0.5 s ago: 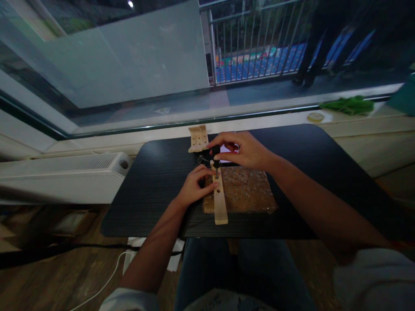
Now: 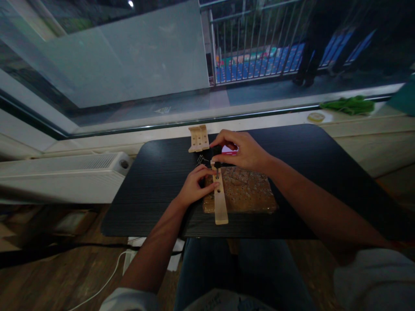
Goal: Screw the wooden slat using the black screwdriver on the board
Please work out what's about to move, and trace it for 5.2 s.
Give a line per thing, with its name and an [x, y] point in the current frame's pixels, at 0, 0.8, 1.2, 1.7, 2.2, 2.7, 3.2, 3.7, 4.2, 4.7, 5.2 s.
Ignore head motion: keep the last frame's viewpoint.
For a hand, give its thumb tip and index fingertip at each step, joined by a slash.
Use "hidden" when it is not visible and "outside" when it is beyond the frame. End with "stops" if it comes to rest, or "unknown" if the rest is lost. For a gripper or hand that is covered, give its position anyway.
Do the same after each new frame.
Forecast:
right hand: [210, 162]/[210, 149] [211, 159]/[207, 151] [216, 156]/[207, 149] [217, 156]/[203, 147] [214, 157]/[203, 148] [210, 158]/[206, 147] [209, 160]/[211, 148] [209, 159]/[208, 149] [214, 159]/[204, 150] stops

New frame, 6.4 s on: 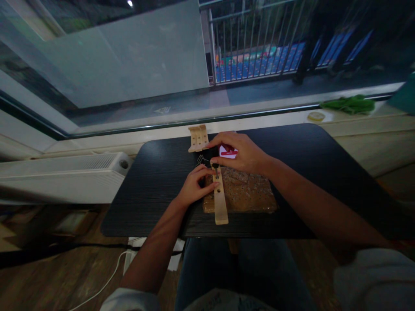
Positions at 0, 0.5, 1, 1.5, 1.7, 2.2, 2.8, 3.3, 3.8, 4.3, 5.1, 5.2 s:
right hand: [210, 161]/[205, 151] [216, 157]/[205, 149] [217, 155]/[202, 149] [215, 156]/[204, 148] [213, 157]/[205, 148] [210, 160]/[208, 147] [209, 162]/[212, 147] [214, 159]/[209, 151] [218, 156]/[205, 148] [216, 158]/[204, 151] [210, 161]/[206, 150] [210, 161]/[208, 150]

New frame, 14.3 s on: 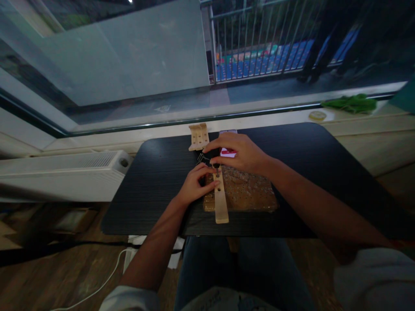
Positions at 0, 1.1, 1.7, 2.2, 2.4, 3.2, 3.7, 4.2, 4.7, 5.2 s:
right hand: [209, 160]/[203, 153] [218, 154]/[203, 148] [213, 158]/[210, 147] [211, 161]/[214, 149] [211, 160]/[212, 149] [218, 156]/[206, 150] [218, 156]/[206, 148] [214, 159]/[207, 151] [212, 162]/[212, 151] [211, 160]/[208, 152]

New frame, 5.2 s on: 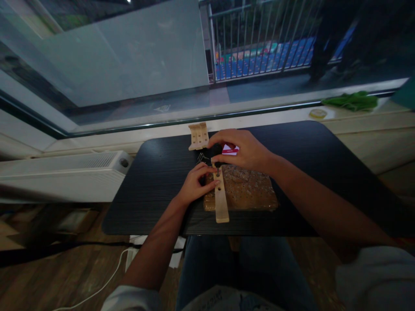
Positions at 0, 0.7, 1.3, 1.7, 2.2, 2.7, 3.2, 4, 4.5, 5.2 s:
right hand: [211, 160]/[208, 151] [220, 154]/[203, 150] [216, 157]/[204, 150] [214, 159]/[206, 151] [211, 159]/[210, 148] [209, 158]/[206, 151] [219, 153]/[203, 148] [212, 159]/[211, 150] [211, 159]/[217, 149] [216, 157]/[205, 151]

